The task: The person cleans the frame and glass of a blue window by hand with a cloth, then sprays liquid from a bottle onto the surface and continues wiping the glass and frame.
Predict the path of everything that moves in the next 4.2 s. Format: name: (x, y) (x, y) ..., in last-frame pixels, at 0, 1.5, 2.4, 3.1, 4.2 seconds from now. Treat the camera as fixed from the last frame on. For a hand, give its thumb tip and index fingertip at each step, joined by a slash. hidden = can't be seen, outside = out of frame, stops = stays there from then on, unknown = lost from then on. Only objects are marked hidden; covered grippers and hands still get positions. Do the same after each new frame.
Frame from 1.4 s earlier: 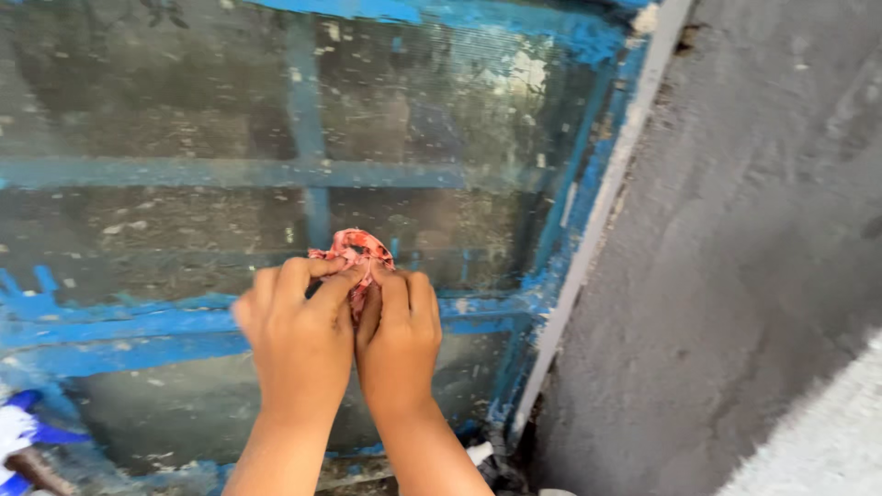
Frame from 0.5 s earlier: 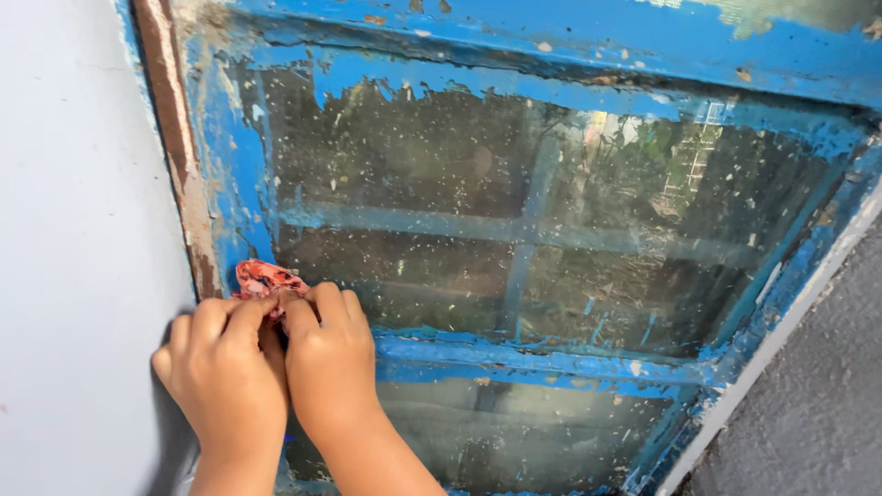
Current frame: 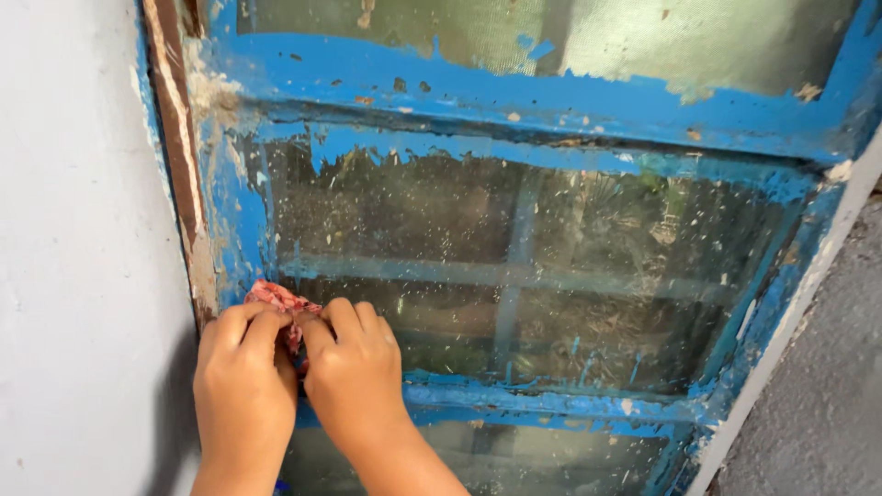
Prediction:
red and pink patterned cloth: (284, 306) (338, 219) (378, 348) (373, 359) (443, 143)
left hand: (276, 343)/(283, 318) (330, 248)/(337, 233) (376, 394)/(385, 360) (370, 395)/(378, 373) (428, 182)/(444, 140)
right hand: (313, 342)/(304, 315) (370, 260)/(360, 230) (407, 378)/(401, 357) (401, 391)/(395, 374) (478, 169)/(469, 139)

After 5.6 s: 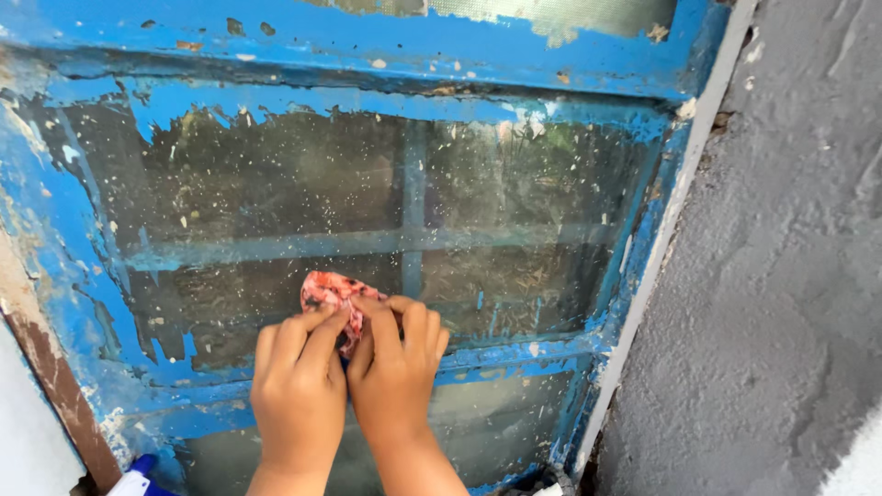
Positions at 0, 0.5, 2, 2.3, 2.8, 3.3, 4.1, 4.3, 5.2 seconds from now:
red and pink patterned cloth: (342, 299) (387, 308) (484, 163) (483, 219) (484, 294) (519, 263) (577, 153) (563, 203) (533, 317)
left hand: (329, 342)/(341, 313) (372, 343)/(385, 323) (478, 200)/(488, 186) (481, 252)/(490, 235) (476, 332)/(488, 308) (506, 291)/(523, 275) (572, 195)/(587, 178) (567, 245)/(576, 223) (516, 352)/(542, 329)
right hand: (369, 323)/(360, 300) (420, 332)/(409, 307) (502, 200)/(501, 172) (494, 249)/(501, 224) (496, 316)/(502, 296) (539, 288)/(537, 262) (585, 196)/(588, 168) (570, 244)/(574, 221) (554, 338)/(551, 319)

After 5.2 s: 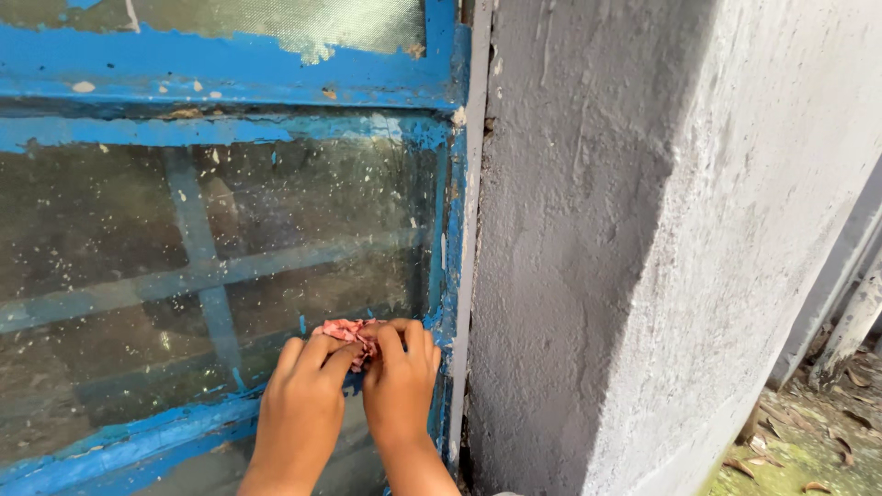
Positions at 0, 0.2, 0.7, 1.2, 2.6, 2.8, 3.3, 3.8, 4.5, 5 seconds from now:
red and pink patterned cloth: (349, 336) (363, 291) (369, 141) (377, 162) (317, 353) (270, 360) (68, 415) outside outside (188, 301)
left hand: (332, 376)/(354, 347) (344, 323)/(366, 301) (358, 180)/(372, 161) (370, 202)/(383, 181) (296, 410)/(316, 369) (247, 414)/(265, 375) (32, 476)/(58, 440) outside outside (223, 385)/(218, 320)
right hand: (378, 351)/(369, 334) (391, 305)/(382, 288) (410, 162)/(395, 139) (409, 199)/(399, 169) (342, 369)/(336, 351) (299, 378)/(289, 359) (134, 439)/(99, 413) outside (21, 441)/outside (250, 324)/(236, 309)

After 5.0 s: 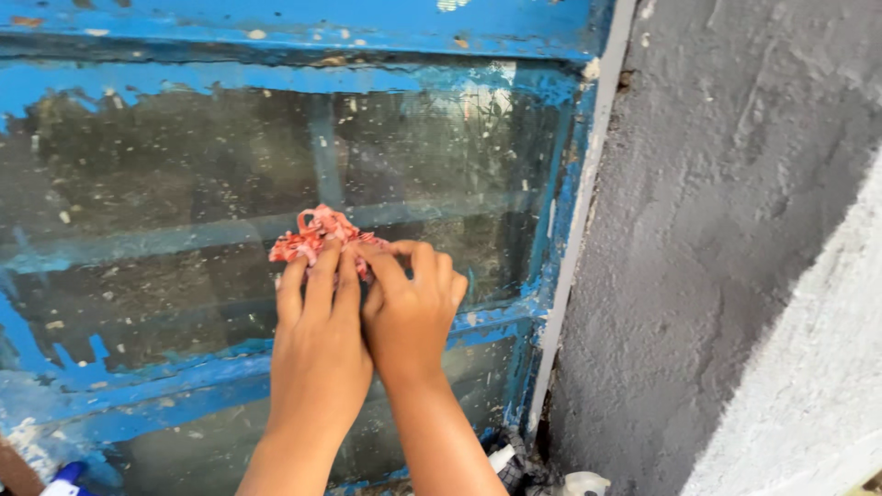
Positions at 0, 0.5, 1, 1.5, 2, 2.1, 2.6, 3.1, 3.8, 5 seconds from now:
red and pink patterned cloth: (327, 237) (477, 210) (513, 208) (379, 219) (130, 232) (70, 240) outside outside outside (94, 219)
left hand: (351, 316)/(350, 257) (492, 280)/(495, 227) (516, 283)/(523, 228) (390, 304)/(388, 242) (188, 324)/(153, 264) (145, 334)/(103, 273) (72, 311)/outside outside (19, 259)/outside (85, 268)/(73, 235)
right hand: (375, 265)/(365, 249) (511, 242)/(505, 225) (542, 236)/(538, 218) (416, 238)/(406, 224) (170, 255)/(158, 228) (112, 270)/(100, 232) (11, 270)/outside outside (71, 257)/(32, 214) (178, 250)/(140, 225)

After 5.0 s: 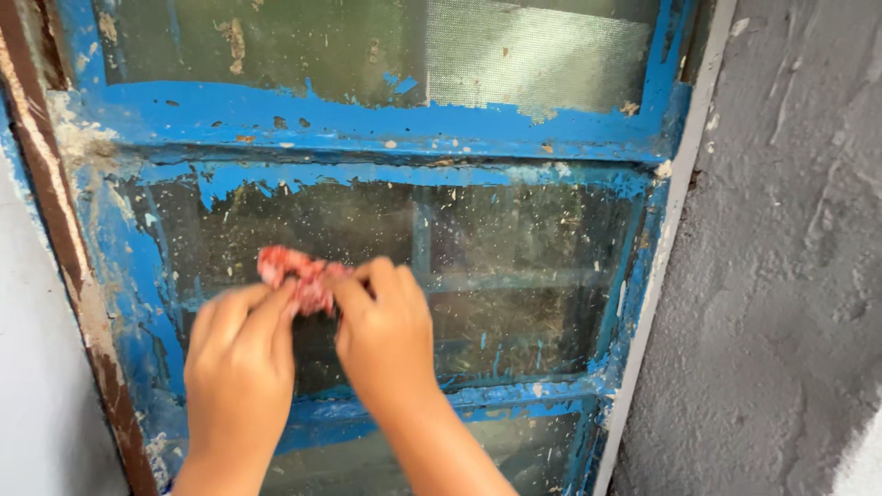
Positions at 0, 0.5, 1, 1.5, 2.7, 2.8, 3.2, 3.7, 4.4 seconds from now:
red and pink patterned cloth: (303, 277) (342, 182) (344, 192) (360, 273) (337, 281) (332, 249) (344, 226) (353, 211) (361, 214)
left hand: (289, 311)/(288, 287) (328, 209)/(335, 177) (342, 240)/(353, 203) (347, 316)/(362, 285) (298, 271)/(295, 264) (293, 227)/(289, 225) (289, 213)/(262, 211) (337, 216)/(334, 180) (336, 202)/(345, 177)
right hand: (349, 304)/(332, 283) (379, 206)/(362, 179) (384, 229)/(370, 199) (389, 302)/(379, 273) (399, 280)/(383, 263) (389, 266)/(371, 245) (374, 237)/(379, 221) (365, 233)/(375, 235) (360, 294)/(357, 278)

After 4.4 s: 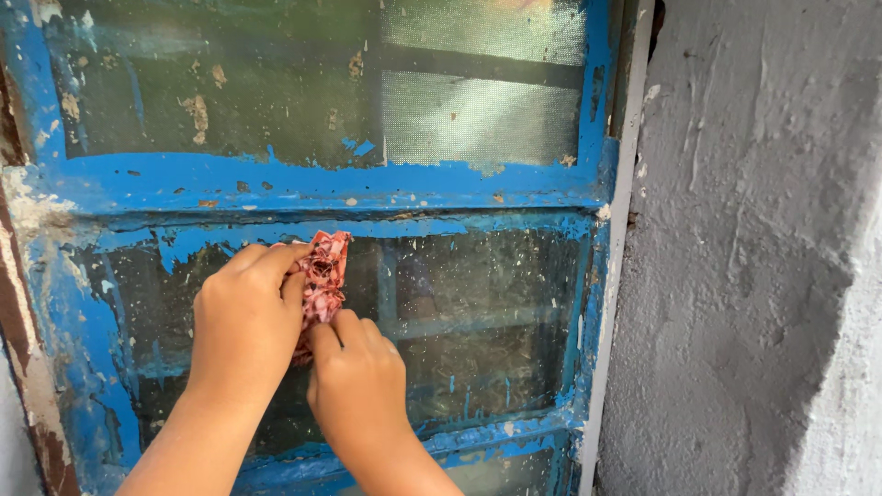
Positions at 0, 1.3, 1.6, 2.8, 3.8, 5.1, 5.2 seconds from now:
red and pink patterned cloth: (321, 280) (312, 279) (315, 284) (338, 391) (386, 241) (442, 310) (449, 282)
left hand: (297, 271)/(305, 246) (304, 306)/(305, 270) (301, 308)/(306, 270) (328, 434)/(327, 400) (379, 277)/(389, 255) (430, 349)/(439, 323) (438, 322)/(448, 295)
right hand: (323, 357)/(319, 342) (326, 306)/(339, 302) (330, 305)/(340, 299) (335, 437)/(338, 420) (386, 293)/(385, 271) (446, 350)/(448, 327) (453, 324)/(454, 301)

